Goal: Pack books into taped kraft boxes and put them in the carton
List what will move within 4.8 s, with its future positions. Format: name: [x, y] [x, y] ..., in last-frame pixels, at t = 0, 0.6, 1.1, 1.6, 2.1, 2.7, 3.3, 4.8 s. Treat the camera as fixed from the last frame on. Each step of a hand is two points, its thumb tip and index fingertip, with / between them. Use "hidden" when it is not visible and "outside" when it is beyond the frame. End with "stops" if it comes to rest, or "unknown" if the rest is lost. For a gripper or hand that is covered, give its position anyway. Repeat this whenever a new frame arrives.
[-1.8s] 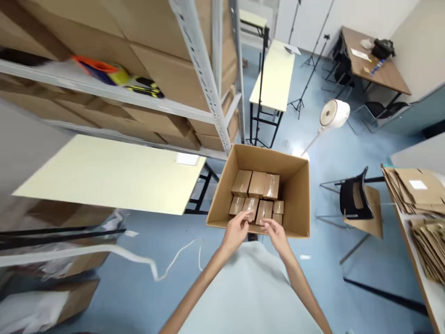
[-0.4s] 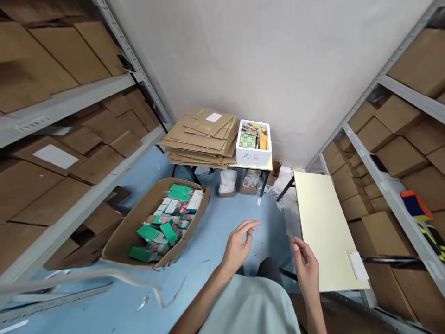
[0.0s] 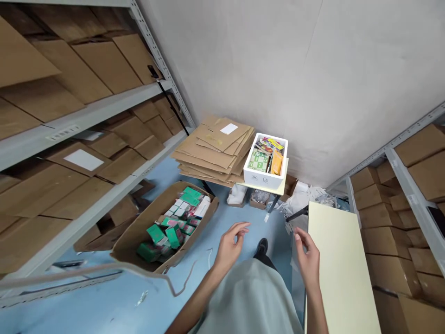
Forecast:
purple and yellow cartoon book: [270, 146] [270, 146] [270, 146] [270, 146] [266, 145] [275, 153] [280, 154] [283, 155]
magenta book: hidden [263, 138] [263, 138] [263, 138] [263, 138] [263, 138] [266, 146] [278, 153]
left hand: [240, 236]/[252, 225] [256, 168]/[261, 166] [258, 149]/[262, 149] [260, 151]/[259, 157] [264, 149]/[263, 155] [267, 167]/[268, 168] [260, 148]/[258, 151] [265, 156]/[265, 153]
right hand: [297, 235]/[294, 230] [282, 167]/[279, 168] [271, 154]/[271, 156] [267, 163]/[270, 164] [277, 164]/[277, 166] [269, 153]/[279, 152] [279, 155]/[280, 158] [278, 155]/[281, 154]

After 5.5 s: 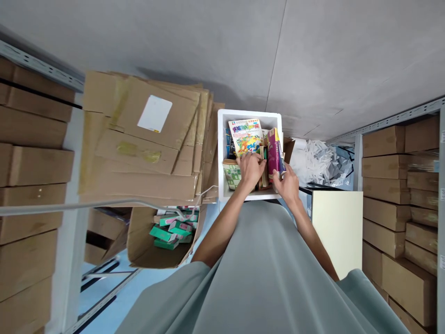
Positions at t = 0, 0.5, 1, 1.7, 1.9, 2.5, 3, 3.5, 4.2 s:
purple and yellow cartoon book: [281, 158] [283, 156] [288, 161] [323, 169] [326, 170] [320, 169] [320, 169] [321, 172] [320, 169]
magenta book: [273, 153] [274, 155] [275, 156] [302, 155] [307, 157] [303, 159] [301, 159] stops
tan book with colored semicircles: [263, 165] [253, 145] [244, 136] stops
bundle of worn illustrated books: hidden hidden hidden hidden hidden hidden [261, 178] [261, 170] [247, 168]
left hand: [265, 159]/[261, 158] [243, 136]/[241, 138] [237, 127]/[232, 122] [265, 172]/[267, 167] [268, 172]/[273, 165] [267, 171]/[269, 173] [264, 167]/[269, 167] [261, 161]/[265, 148] [256, 152]/[257, 136]
right hand: [275, 171]/[279, 160] [277, 171]/[280, 173] [281, 173]/[283, 175] [308, 181]/[309, 179] [312, 181]/[312, 180] [311, 182]/[310, 177] [308, 183]/[308, 183] [307, 183]/[307, 187] [307, 180]/[308, 180]

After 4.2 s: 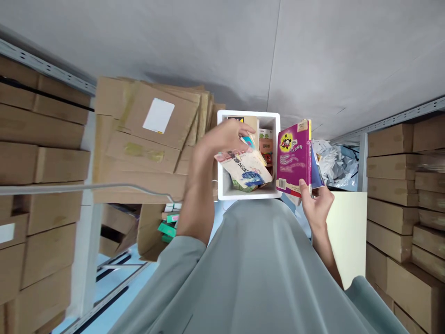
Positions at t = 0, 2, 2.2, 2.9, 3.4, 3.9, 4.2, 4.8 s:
purple and yellow cartoon book: [316, 169] [318, 173] [318, 175] [316, 178] [272, 135] [265, 143] stops
magenta book: [293, 158] [295, 163] [295, 164] [293, 165] [265, 138] [260, 142] stops
small peach picture book: hidden hidden hidden [244, 179] [245, 181] [240, 184] [258, 194] [314, 237]
left hand: [251, 152]/[253, 136] [275, 180]/[276, 173] [262, 180]/[264, 167] [231, 178]/[239, 173] [228, 182]/[237, 176] [230, 181]/[235, 176] [248, 186]/[251, 177] [302, 232]/[299, 221]
right hand: [301, 181]/[303, 180] [304, 190]/[306, 188] [303, 192]/[305, 190] [298, 195]/[301, 193] [265, 164]/[270, 150] [256, 166]/[266, 151] [269, 198]/[270, 190] [323, 249]/[322, 238]

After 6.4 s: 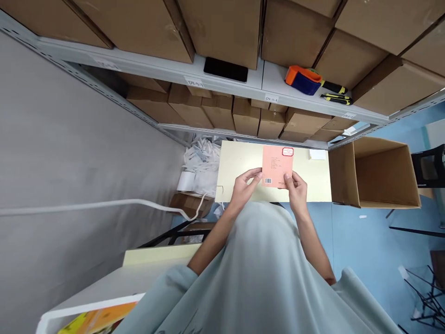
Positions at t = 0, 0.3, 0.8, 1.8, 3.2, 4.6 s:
small peach picture book: [277, 167] [272, 166] [273, 157] [278, 161] [278, 159] [277, 171]
left hand: [263, 173]/[262, 169] [262, 172]/[263, 168] [272, 171]/[273, 166] [269, 165]/[264, 161] [282, 174]/[278, 170] [267, 170]/[265, 170]
right hand: [286, 173]/[280, 171] [282, 171]/[279, 166] [279, 163]/[273, 160] [292, 162]/[290, 156] [281, 169]/[278, 166] [290, 173]/[283, 171]

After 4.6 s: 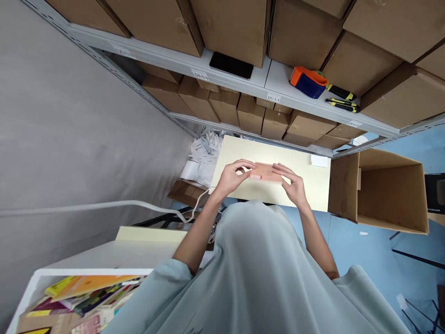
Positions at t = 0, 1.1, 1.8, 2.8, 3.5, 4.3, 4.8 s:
small peach picture book: [266, 173] [249, 170] [232, 148] stops
white foam wrapping sheet: hidden hidden [208, 170] [208, 170] [208, 170] [225, 173] [211, 172]
left hand: [255, 170]/[254, 169] [238, 166]/[241, 165] [222, 158]/[224, 153] unknown
right hand: [276, 176]/[272, 173] [257, 171]/[256, 170] [234, 152]/[237, 151] [214, 167]/[219, 168] [213, 165]/[216, 164] [229, 169]/[229, 166] unknown

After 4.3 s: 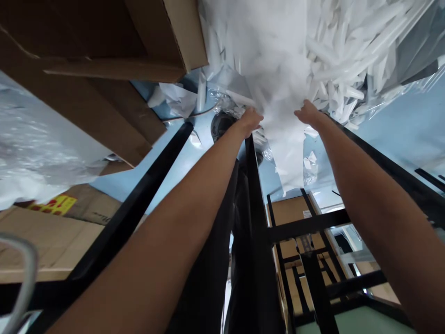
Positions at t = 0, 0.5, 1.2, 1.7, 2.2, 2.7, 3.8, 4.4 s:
white foam wrapping sheet: [280, 102] [284, 71] hidden hidden hidden outside outside outside
left hand: [264, 115]/[259, 113] [275, 102]/[276, 110] unknown

